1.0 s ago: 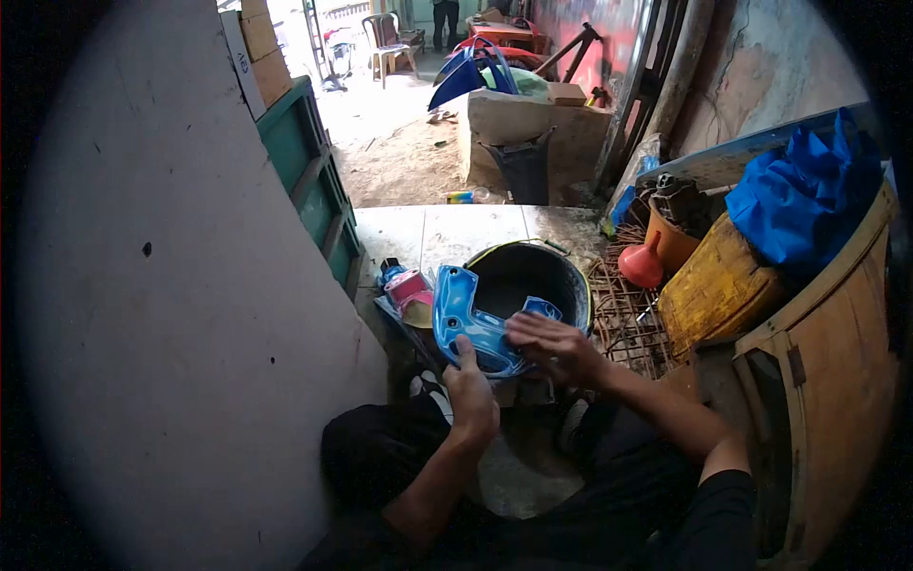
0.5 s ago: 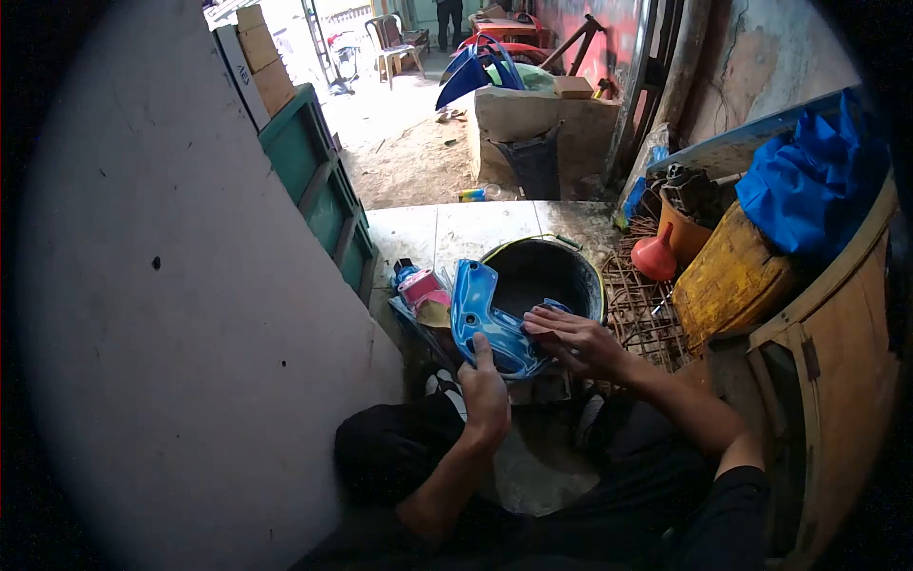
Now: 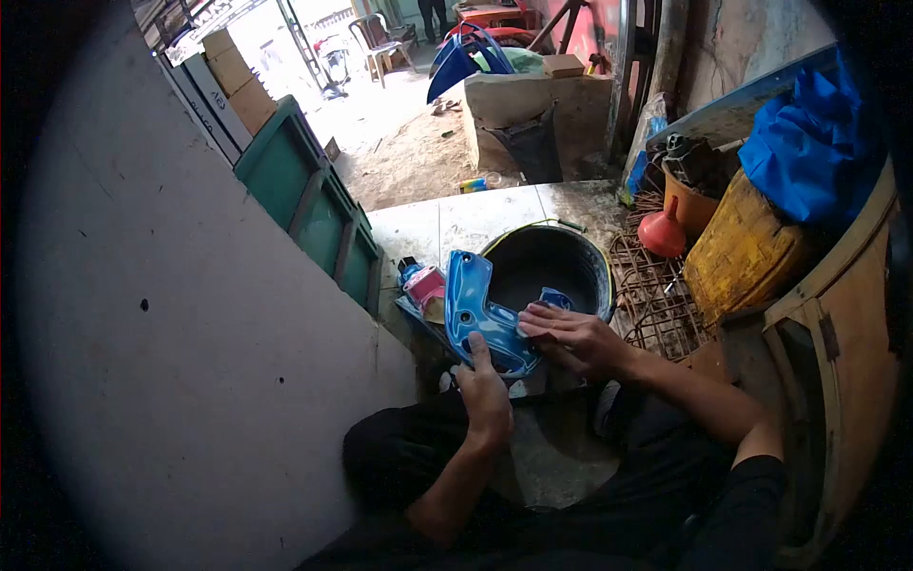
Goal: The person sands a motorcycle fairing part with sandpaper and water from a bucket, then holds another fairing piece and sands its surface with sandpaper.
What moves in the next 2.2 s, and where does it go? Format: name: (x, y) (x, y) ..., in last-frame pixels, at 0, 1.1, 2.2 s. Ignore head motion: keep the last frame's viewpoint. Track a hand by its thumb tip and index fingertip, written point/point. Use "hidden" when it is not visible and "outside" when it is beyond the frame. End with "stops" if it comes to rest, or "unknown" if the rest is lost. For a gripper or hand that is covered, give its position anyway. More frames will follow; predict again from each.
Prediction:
blue motorcycle fairing piece: (489, 325) (493, 319) (508, 331)
small reddish-brown sandpaper: (528, 328) (528, 320) (553, 292)
right hand: (543, 349)/(522, 329) (539, 349)/(517, 325) (557, 310)/(546, 296)

